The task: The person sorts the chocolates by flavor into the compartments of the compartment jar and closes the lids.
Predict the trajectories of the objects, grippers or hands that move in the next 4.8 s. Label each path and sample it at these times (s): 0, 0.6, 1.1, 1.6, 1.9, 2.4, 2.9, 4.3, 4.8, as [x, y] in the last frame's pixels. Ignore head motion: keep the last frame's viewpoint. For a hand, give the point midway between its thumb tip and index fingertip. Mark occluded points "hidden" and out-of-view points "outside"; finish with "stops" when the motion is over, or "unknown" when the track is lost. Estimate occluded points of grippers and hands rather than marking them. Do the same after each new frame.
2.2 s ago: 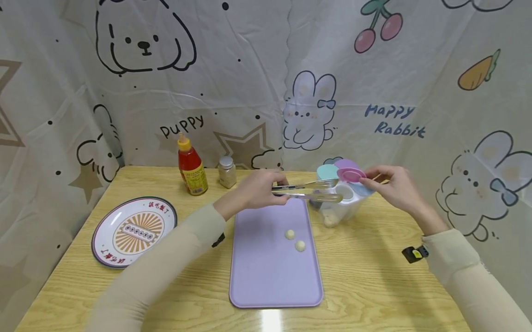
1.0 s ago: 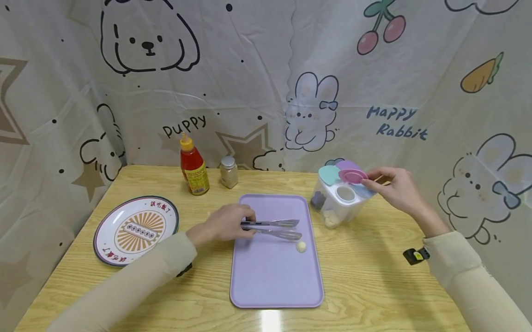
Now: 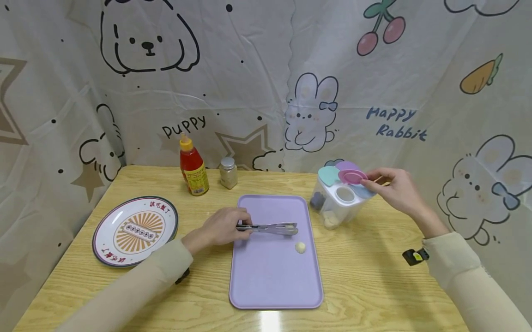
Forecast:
metal tongs: [265, 229] [272, 220] [293, 196] [310, 183] [317, 185] [320, 187] [304, 194] [276, 239] [275, 240]
white chocolate ball: [290, 230] [296, 219] [320, 196] [337, 183] [343, 187] hidden hidden hidden hidden
left hand: [251, 231] [256, 223] [274, 199] [289, 185] [297, 186] [300, 189] [284, 197] [259, 238] [259, 240]

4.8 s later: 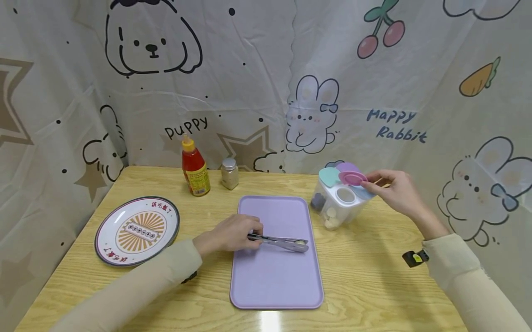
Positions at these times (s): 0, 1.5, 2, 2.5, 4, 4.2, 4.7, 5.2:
metal tongs: [276, 241] [315, 186] [319, 187] [313, 187] [206, 219] [201, 223] [198, 231] [200, 237]
white chocolate ball: [300, 245] [343, 187] [346, 189] hidden hidden hidden hidden hidden
left hand: [259, 240] [296, 188] [300, 189] [293, 190] [200, 228] [197, 231] [194, 238] [195, 244]

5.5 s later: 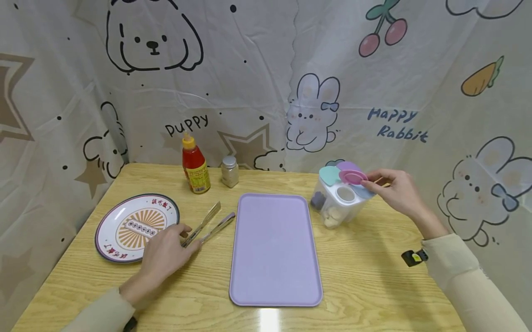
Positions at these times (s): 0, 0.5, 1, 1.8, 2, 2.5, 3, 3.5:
pink jar lid: [353, 177] [353, 178] [353, 179] [352, 183] [350, 186] [348, 192] stops
left hand: [198, 234] [244, 201] [307, 186] [345, 180] [343, 186] [339, 195] stops
right hand: [361, 182] [360, 183] [360, 184] [358, 188] [356, 191] [353, 199] [350, 201] [350, 203]

